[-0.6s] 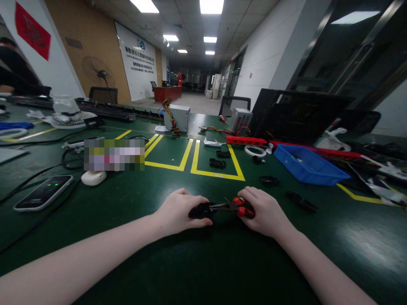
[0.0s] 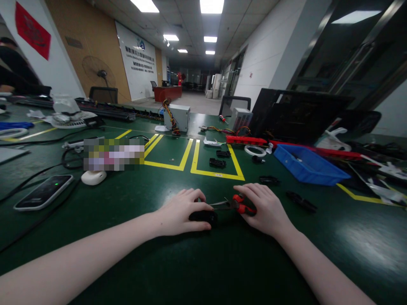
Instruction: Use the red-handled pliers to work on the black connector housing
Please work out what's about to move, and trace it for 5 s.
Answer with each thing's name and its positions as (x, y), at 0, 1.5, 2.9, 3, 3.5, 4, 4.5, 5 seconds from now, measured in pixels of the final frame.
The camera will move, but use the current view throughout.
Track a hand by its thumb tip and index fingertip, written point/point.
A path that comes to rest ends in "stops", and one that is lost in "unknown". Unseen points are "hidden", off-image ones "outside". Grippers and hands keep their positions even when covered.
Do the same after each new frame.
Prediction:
black connector housing: (203, 217) (203, 217) (200, 213) (200, 214) (197, 208) stops
left hand: (209, 227)/(213, 212) (207, 231)/(214, 211) (210, 228)/(213, 187) (211, 229)/(213, 186) (209, 223)/(204, 179) (207, 221)/(204, 196) (208, 221)/(207, 195) (209, 222)/(208, 197)
right hand: (243, 207)/(235, 190) (231, 215)/(234, 200) (231, 211)/(233, 199) (230, 211)/(232, 199) (230, 214)/(231, 202) (229, 212)/(231, 198) (228, 214)/(231, 203) (231, 209)/(232, 197)

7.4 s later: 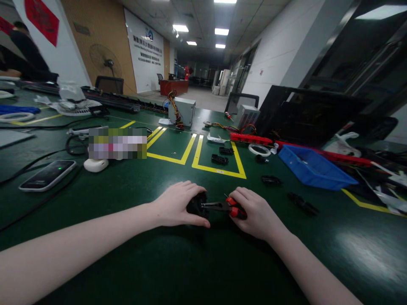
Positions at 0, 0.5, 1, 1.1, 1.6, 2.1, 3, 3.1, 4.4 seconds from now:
left hand: (209, 227)/(207, 193) (208, 218)/(210, 182) (206, 214)/(210, 179) (206, 214)/(212, 178) (210, 224)/(212, 183) (209, 223)/(210, 189) (209, 221)/(215, 183) (209, 220)/(214, 183) (207, 218)/(214, 185)
right hand: (234, 211)/(229, 203) (233, 210)/(228, 201) (232, 210)/(228, 197) (232, 209)/(228, 198) (232, 207)/(228, 196) (231, 207)/(227, 192) (232, 206)/(228, 194) stops

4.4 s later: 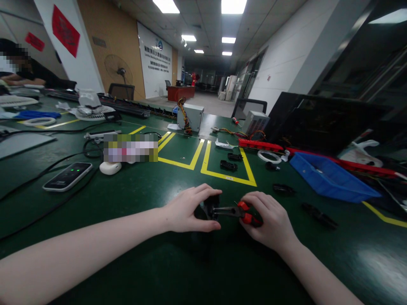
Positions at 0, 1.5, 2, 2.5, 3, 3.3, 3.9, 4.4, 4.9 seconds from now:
red-handled pliers: (240, 213) (238, 213) (239, 212) (240, 210) (238, 206) (236, 207) (236, 205) stops
black connector housing: (209, 207) (208, 206) (207, 206) (207, 201) (205, 196) (204, 197) (203, 199) (206, 201) (208, 197)
left hand: (219, 226)/(225, 193) (220, 226)/(224, 193) (221, 225)/(222, 194) (221, 226)/(222, 183) (220, 219)/(215, 179) (219, 215)/(209, 189) (213, 210)/(204, 196) (215, 212)/(213, 196) (213, 205)/(219, 189)
right hand: (243, 214)/(241, 202) (242, 213)/(240, 202) (243, 214)/(240, 202) (244, 212)/(241, 201) (243, 211)/(241, 198) (241, 211)/(239, 198) (233, 211)/(241, 201) stops

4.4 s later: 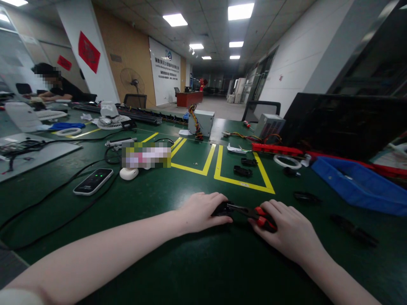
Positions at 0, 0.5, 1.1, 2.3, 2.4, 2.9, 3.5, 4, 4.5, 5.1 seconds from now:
left hand: (232, 222)/(228, 204) (229, 215)/(236, 198) (230, 219)/(235, 208) (232, 220)/(236, 210) (232, 219)/(236, 210) (232, 222)/(235, 213) (232, 225)/(234, 213) (230, 222)/(236, 211) (230, 223)/(237, 212) (232, 228)/(233, 213)
right hand: (253, 221)/(259, 211) (253, 220)/(258, 213) (253, 222)/(257, 216) (258, 220)/(259, 217) (258, 220)/(260, 216) (257, 220)/(258, 211) (258, 223)/(257, 215) (258, 224)/(258, 216) (262, 222)/(260, 214) (263, 224)/(257, 214)

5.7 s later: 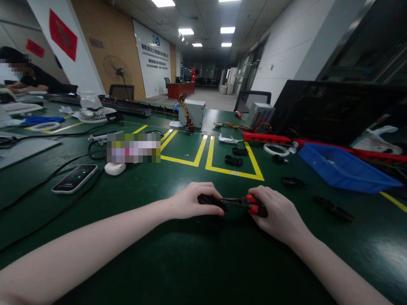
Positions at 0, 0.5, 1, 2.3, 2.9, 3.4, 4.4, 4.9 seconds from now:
red-handled pliers: (247, 203) (246, 203) (245, 208) (242, 218) (242, 214) (246, 210) stops
black connector housing: (211, 201) (211, 202) (210, 205) (216, 218) (218, 216) (218, 210) (216, 208) (215, 208)
left hand: (223, 214)/(224, 205) (223, 218)/(226, 206) (223, 223)/(226, 209) (227, 243)/(229, 222) (230, 239)/(233, 214) (230, 228)/(234, 200) (228, 222)/(233, 212) (227, 223)/(232, 215)
right hand: (253, 209)/(247, 196) (259, 207)/(246, 192) (242, 209)/(245, 201) (231, 221)/(246, 215) (233, 217)/(247, 214) (236, 212)/(250, 212) stops

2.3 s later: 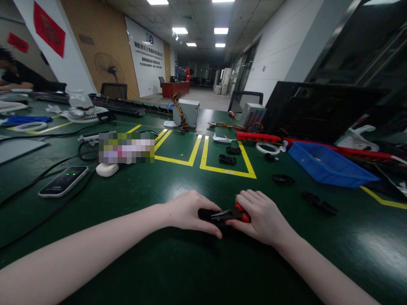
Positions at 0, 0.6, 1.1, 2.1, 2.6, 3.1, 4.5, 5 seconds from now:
red-handled pliers: (235, 214) (235, 211) (238, 207) (239, 207) (240, 208) (239, 212) (259, 202) (258, 202)
black connector housing: (209, 216) (211, 213) (212, 208) (210, 206) (209, 206) (210, 210) stops
left hand: (220, 240)/(223, 219) (223, 235)/(226, 212) (223, 225)/(227, 198) (221, 219)/(226, 209) (220, 220)/(225, 212) (220, 226)/(224, 216) (215, 212)/(220, 218) (212, 206)/(217, 214)
right hand: (225, 218)/(238, 212) (226, 214)/(240, 211) (229, 210)/(242, 209) (231, 208)/(244, 209) (231, 211)/(244, 209) (230, 216)/(244, 211) (253, 217)/(255, 188) unknown

